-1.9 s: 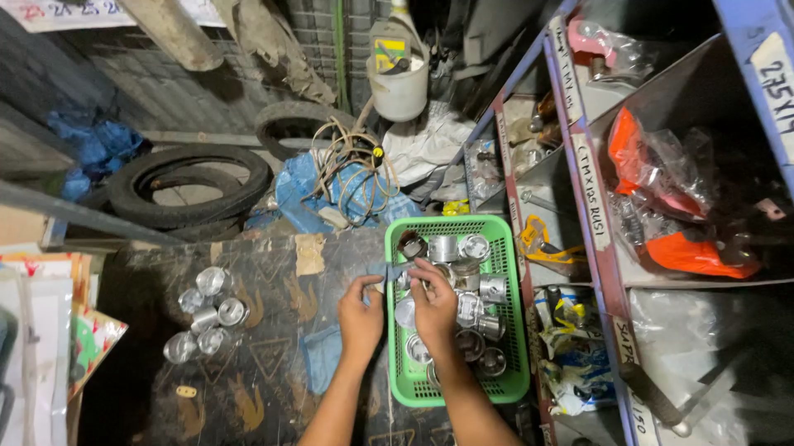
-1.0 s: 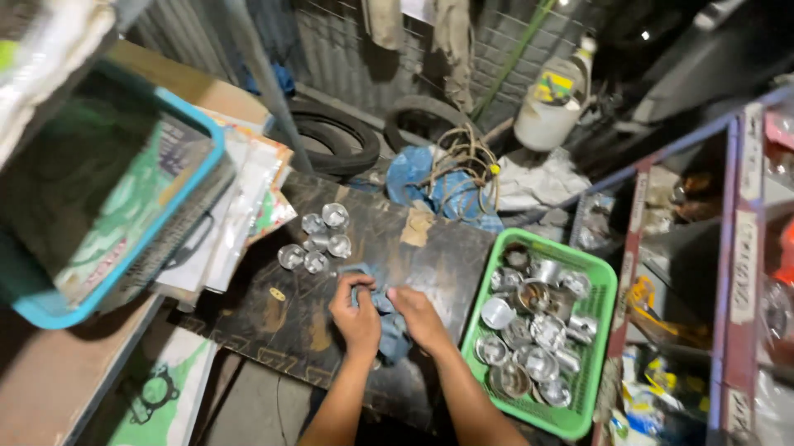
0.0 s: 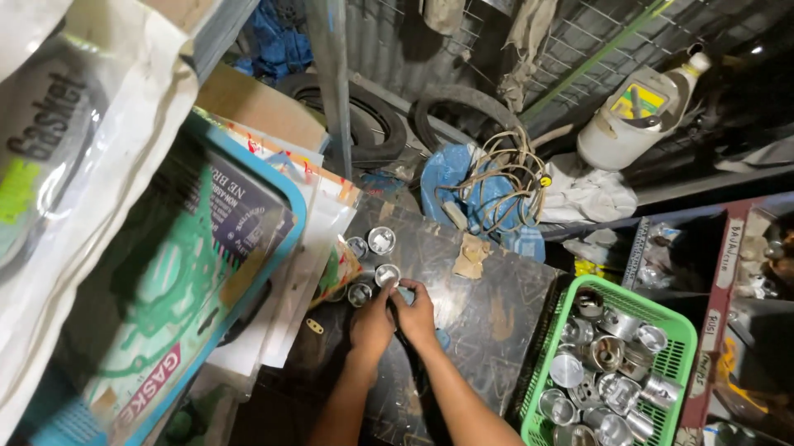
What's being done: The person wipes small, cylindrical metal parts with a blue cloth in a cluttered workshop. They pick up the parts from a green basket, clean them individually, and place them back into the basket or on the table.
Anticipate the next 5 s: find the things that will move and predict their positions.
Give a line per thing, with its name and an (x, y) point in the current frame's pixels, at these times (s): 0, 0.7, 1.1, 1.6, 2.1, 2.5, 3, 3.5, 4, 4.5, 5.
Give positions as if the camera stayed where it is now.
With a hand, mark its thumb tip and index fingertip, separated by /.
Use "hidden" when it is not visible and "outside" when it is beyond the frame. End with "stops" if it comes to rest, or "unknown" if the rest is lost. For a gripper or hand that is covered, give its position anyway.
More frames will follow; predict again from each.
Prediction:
blue cloth: (407, 301) (420, 322) (477, 338) (582, 371) (633, 379) (577, 368) (539, 373) (494, 378) (531, 371) (551, 364) (547, 365)
silver metal piston: (387, 276) (409, 287) (482, 297) (606, 337) (601, 372) (536, 369) (484, 359) (474, 375) (497, 378) (513, 337) (503, 341)
left hand: (391, 307)/(393, 281) (412, 304)/(415, 299) (486, 320)/(483, 310) (602, 360)/(590, 344) (636, 415)/(624, 400) (566, 416)/(545, 395) (496, 381)/(484, 330) (478, 414)/(496, 370) (509, 411)/(505, 364) (489, 353)/(479, 305) (512, 359)/(505, 316)
right hand: (390, 291)/(401, 284) (417, 290)/(422, 280) (509, 308)/(497, 294) (587, 356)/(598, 334) (620, 385)/(613, 361) (569, 374)/(568, 349) (540, 399)/(590, 352) (516, 394)/(526, 356) (536, 378)/(513, 346) (518, 379)/(517, 331) (566, 386)/(529, 328)

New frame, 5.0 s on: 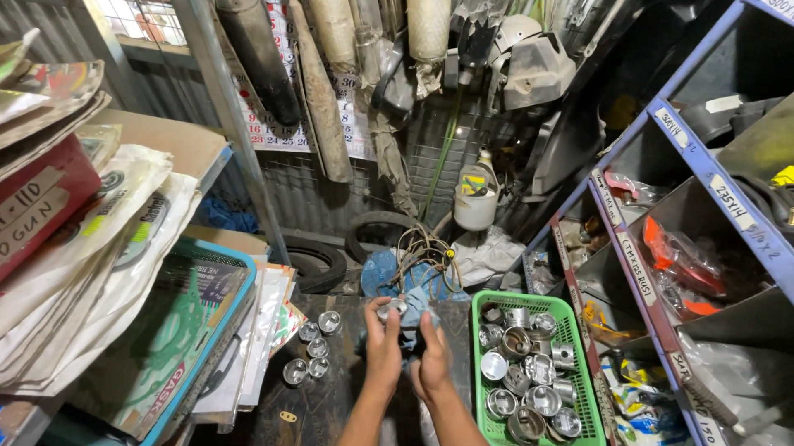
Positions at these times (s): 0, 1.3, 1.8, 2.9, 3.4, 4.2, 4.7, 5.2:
blue cloth: (416, 311) (441, 327) (435, 324) (430, 326) (442, 323) (441, 328) (435, 343) (435, 351)
silver metal piston: (395, 313) (412, 324) (407, 322) (415, 326) (427, 334) (421, 324) (418, 327) (420, 348)
left hand: (393, 312)/(391, 299) (426, 330)/(416, 316) (414, 323)/(399, 312) (414, 327)/(421, 312) (408, 328)/(425, 311) (421, 329)/(424, 307) (406, 325)/(422, 310) (415, 329)/(434, 330)
right hand: (427, 316)/(406, 301) (437, 328)/(436, 319) (421, 336)/(420, 323) (424, 329)/(417, 312) (453, 321)/(434, 319) (441, 335)/(432, 318) (425, 345)/(426, 332) (409, 363)/(416, 326)

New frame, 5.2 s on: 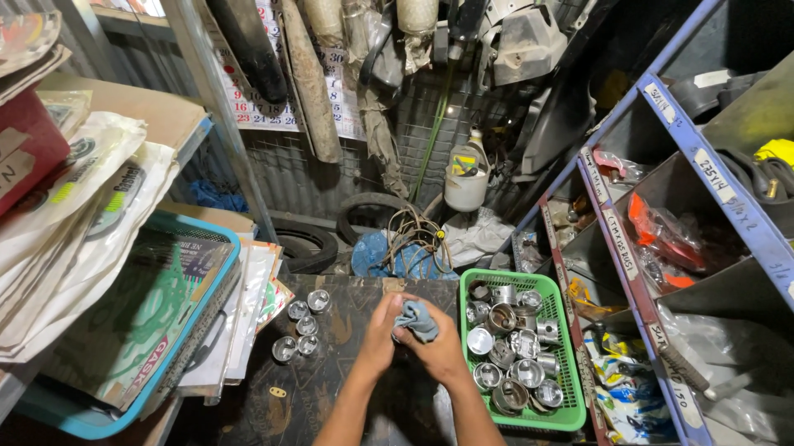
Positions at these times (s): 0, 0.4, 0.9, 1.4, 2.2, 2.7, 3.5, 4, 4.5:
blue cloth: (417, 322) (421, 328) (449, 318) (454, 319) (442, 320) (422, 320) (423, 316) (440, 321) (441, 309)
silver metal piston: (402, 320) (402, 321) (433, 310) (436, 309) (429, 309) (407, 314) (406, 306) (426, 306) (428, 296)
left hand: (397, 301)/(416, 303) (385, 290)/(409, 303) (426, 305)/(437, 295) (419, 290)/(438, 293) (413, 296)/(428, 291) (393, 297)/(415, 297) (404, 307)/(409, 295) (434, 310)/(433, 299) (417, 293)/(431, 282)
right hand: (391, 334)/(399, 299) (399, 348)/(403, 308) (438, 309)/(433, 316) (431, 334)/(437, 297) (427, 336)/(425, 303) (405, 314)/(405, 300) (405, 318)/(410, 297) (439, 303)/(433, 298) (418, 313)/(430, 282)

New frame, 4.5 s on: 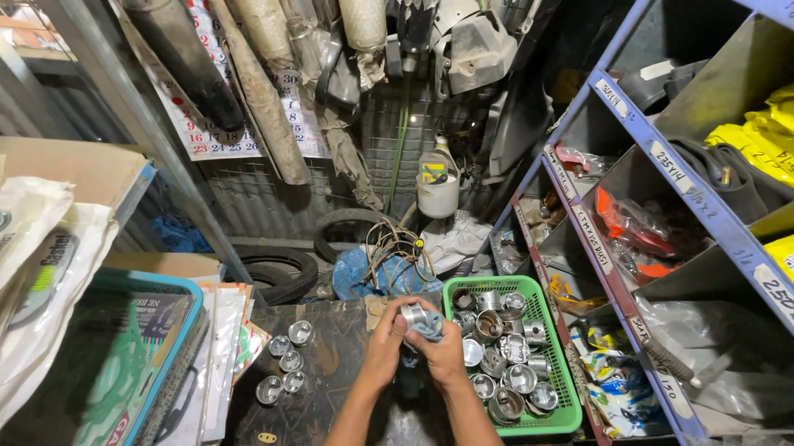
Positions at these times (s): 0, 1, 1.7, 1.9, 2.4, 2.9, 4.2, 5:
blue cloth: (428, 328) (428, 331) (425, 325) (420, 327) (441, 323) (434, 336) (399, 358) (410, 368)
silver metal piston: (413, 317) (407, 324) (400, 318) (399, 331) (418, 339) (413, 334) (379, 367) (389, 374)
left hand: (401, 317)/(415, 302) (401, 322)/(409, 310) (403, 346)/(397, 300) (414, 347)/(411, 311) (411, 359)/(427, 324) (412, 356)/(418, 311) (383, 387)/(384, 339) (390, 402)/(398, 352)
right hand: (404, 336)/(414, 301) (414, 324)/(407, 313) (448, 313)/(429, 306) (418, 324)/(414, 309) (442, 322)/(435, 308) (435, 325)/(430, 311) (395, 345)/(396, 332) (411, 352)/(414, 339)

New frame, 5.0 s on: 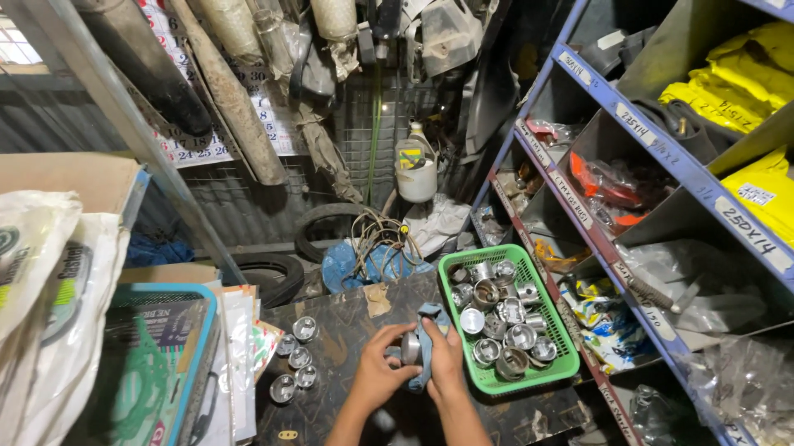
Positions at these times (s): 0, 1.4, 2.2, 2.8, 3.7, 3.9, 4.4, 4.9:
blue cloth: (429, 339) (467, 324) (430, 362) (431, 357) (427, 407) (405, 395) stops
silver metal piston: (411, 348) (479, 326) (428, 322) (419, 324) (419, 328) (436, 341) (476, 353) (488, 375)
left hand: (416, 373)/(417, 326) (497, 335)/(490, 305) (447, 321)/(440, 305) (428, 323)/(425, 310) (414, 323)/(415, 312) (433, 337)/(437, 325) (476, 354)/(474, 334) (482, 361)/(482, 347)
right hand: (428, 325)/(427, 313) (490, 337)/(480, 331) (438, 329)/(429, 334) (430, 327)/(422, 328) (433, 353)/(437, 380) (436, 365)/(441, 357) (474, 372)/(483, 355) (490, 386)/(492, 366)

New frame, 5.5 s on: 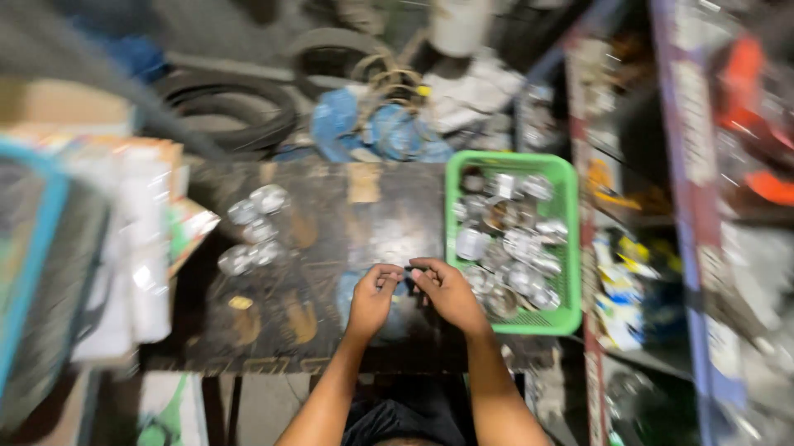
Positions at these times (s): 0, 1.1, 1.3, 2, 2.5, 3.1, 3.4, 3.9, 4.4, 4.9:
blue cloth: (370, 305) (370, 305) (370, 305) (370, 305) (370, 305) (382, 304) (381, 310) (386, 271) (380, 279) (385, 313)
silver metal piston: (268, 199) (268, 199) (270, 180) (307, 201) (355, 228) (365, 270) (369, 277) (353, 286) (333, 306) (353, 317)
left hand: (393, 277)/(401, 272) (271, 236)/(280, 241) (264, 204)/(261, 205) (304, 208)/(299, 205) (341, 215)/(355, 218) (351, 257)/(356, 260) (361, 269)/(353, 263) (348, 278)/(344, 253) (342, 299)/(334, 270) (359, 313)/(367, 296)
right hand: (416, 274)/(411, 264) (287, 223)/(285, 197) (294, 202)/(289, 180) (307, 209)/(315, 210) (355, 245)/(357, 232) (371, 328)/(366, 271) (393, 313)/(384, 266) (396, 268)/(392, 266) (383, 318)/(392, 291) (385, 333)/(384, 324)

